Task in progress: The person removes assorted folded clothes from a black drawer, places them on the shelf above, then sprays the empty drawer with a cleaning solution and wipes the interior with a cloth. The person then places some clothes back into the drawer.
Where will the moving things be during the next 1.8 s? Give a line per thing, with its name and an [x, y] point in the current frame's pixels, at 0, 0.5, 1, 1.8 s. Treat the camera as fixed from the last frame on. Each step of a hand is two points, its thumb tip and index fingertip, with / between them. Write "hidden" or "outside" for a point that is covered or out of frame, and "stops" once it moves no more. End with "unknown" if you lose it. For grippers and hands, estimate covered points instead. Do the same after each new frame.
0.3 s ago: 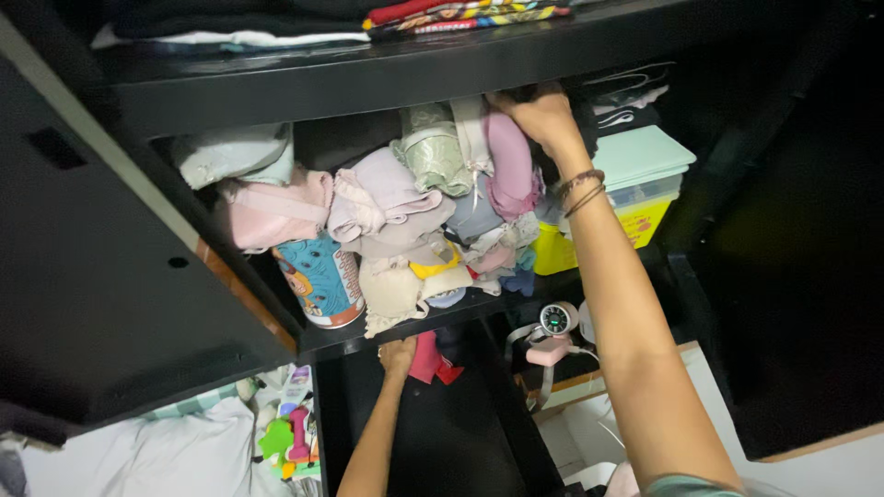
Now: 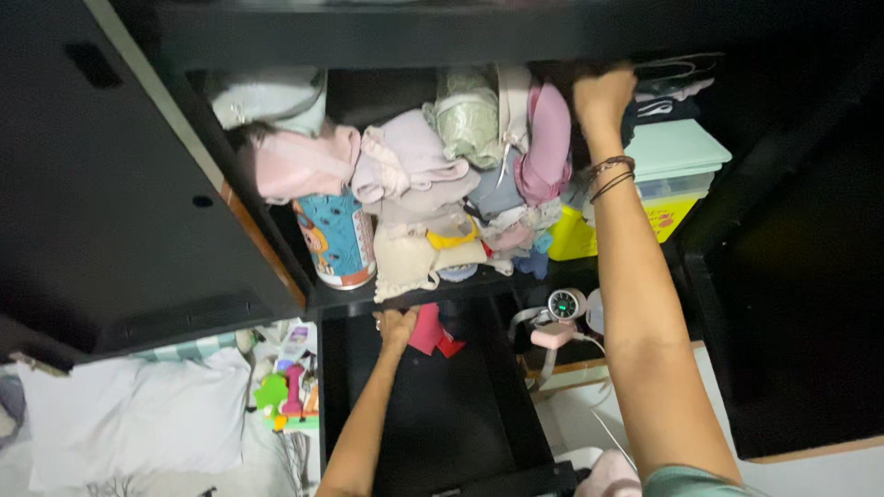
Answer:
gray bra: hidden [669, 127] [403, 361] hidden
left hand: [419, 305]/[398, 308] [418, 317]/[379, 315] [370, 321]/[356, 326] [369, 321]/[355, 319]
right hand: [582, 76]/[613, 56] [683, 148]/[691, 135] [407, 349]/[417, 332] [514, 163]/[570, 110]

